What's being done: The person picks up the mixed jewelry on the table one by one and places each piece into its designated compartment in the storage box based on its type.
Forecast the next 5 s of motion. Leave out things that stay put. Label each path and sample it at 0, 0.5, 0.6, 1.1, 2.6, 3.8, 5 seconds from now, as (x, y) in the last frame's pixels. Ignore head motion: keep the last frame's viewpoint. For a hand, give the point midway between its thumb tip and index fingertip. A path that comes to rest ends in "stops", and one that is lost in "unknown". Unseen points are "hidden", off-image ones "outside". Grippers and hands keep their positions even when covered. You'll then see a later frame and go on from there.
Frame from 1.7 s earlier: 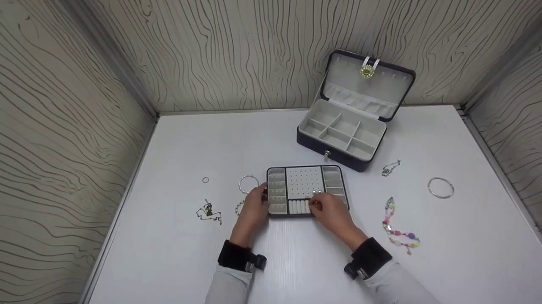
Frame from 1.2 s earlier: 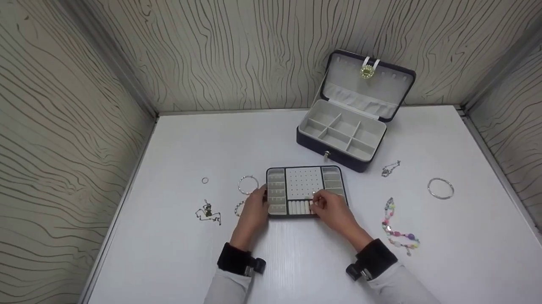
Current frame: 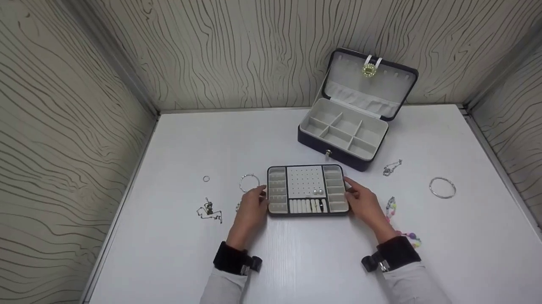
small silver ring: (206, 178) (206, 178) (206, 178) (207, 176) (249, 187) (302, 204) (306, 204)
left hand: (272, 200) (227, 188) (214, 185) (212, 185) (257, 195) (308, 213) (313, 214)

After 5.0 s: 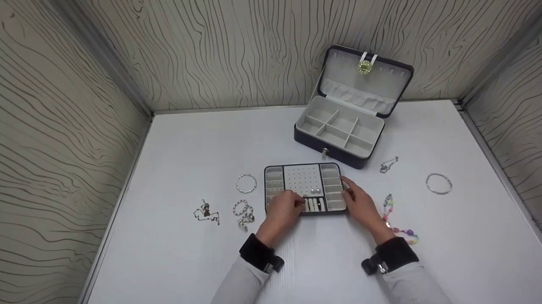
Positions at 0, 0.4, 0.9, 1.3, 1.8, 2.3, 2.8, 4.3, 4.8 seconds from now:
jewelry tray with ring slots: (304, 189) (304, 189) (304, 189) (304, 189) (303, 188) (288, 177) (270, 171) (263, 167) (263, 167)
left hand: (311, 214) (310, 214) (308, 217) (277, 202) (273, 214) (261, 198) (244, 193) (235, 190) (235, 190)
right hand: (349, 190) (349, 190) (349, 191) (351, 200) (349, 202) (333, 193) (313, 184) (373, 154) (381, 152)

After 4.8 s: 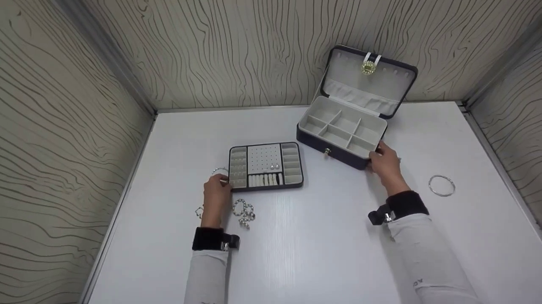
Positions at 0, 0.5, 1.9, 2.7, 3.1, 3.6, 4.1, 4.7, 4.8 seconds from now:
navy jewelry box with lid: (350, 115) (353, 119) (350, 146) stops
colorful bead necklace: (397, 228) (397, 228) (397, 228) (397, 228) (397, 228) (396, 228) (396, 222) (405, 206) (407, 205)
left hand: (237, 189) (237, 189) (295, 190) (314, 183) stops
right hand: (384, 153) (393, 154) (399, 180) (399, 183) (403, 182) (405, 233) (405, 230) (420, 211) (423, 206)

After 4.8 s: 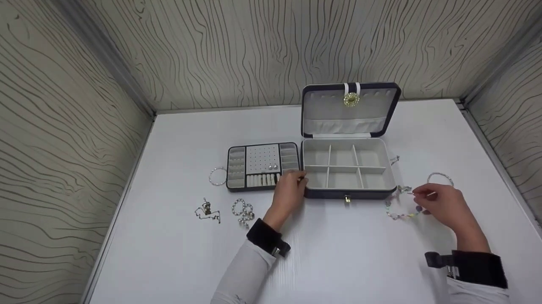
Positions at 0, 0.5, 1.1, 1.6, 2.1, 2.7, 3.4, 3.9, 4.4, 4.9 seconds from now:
colorful bead necklace: (405, 203) (411, 177) (384, 140) (376, 144) (368, 155) stops
right hand: (421, 204) (432, 171) (410, 128) (395, 138) (383, 154) (376, 168) (371, 166) (422, 164) (431, 180) (442, 184)

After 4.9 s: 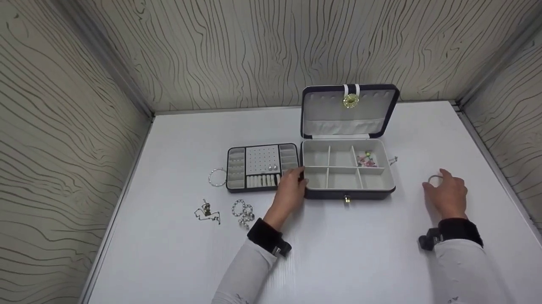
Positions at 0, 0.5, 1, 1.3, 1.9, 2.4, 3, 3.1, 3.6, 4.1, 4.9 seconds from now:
silver bangle: (438, 183) (437, 184) (434, 184) (426, 170) (400, 162) (374, 173) (371, 181) stops
right hand: (440, 184) (438, 188) (438, 190) (430, 172) (399, 165) (376, 178) (379, 185) (378, 185) (379, 188) (383, 183) (396, 170)

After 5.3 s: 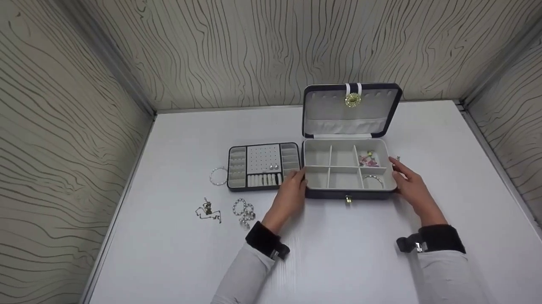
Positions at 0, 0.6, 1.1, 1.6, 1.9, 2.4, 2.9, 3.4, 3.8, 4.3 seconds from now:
left hand: (312, 181) (264, 186) (219, 188) (222, 185) (225, 185) (224, 187) (223, 191) (223, 195) (223, 189) (222, 176)

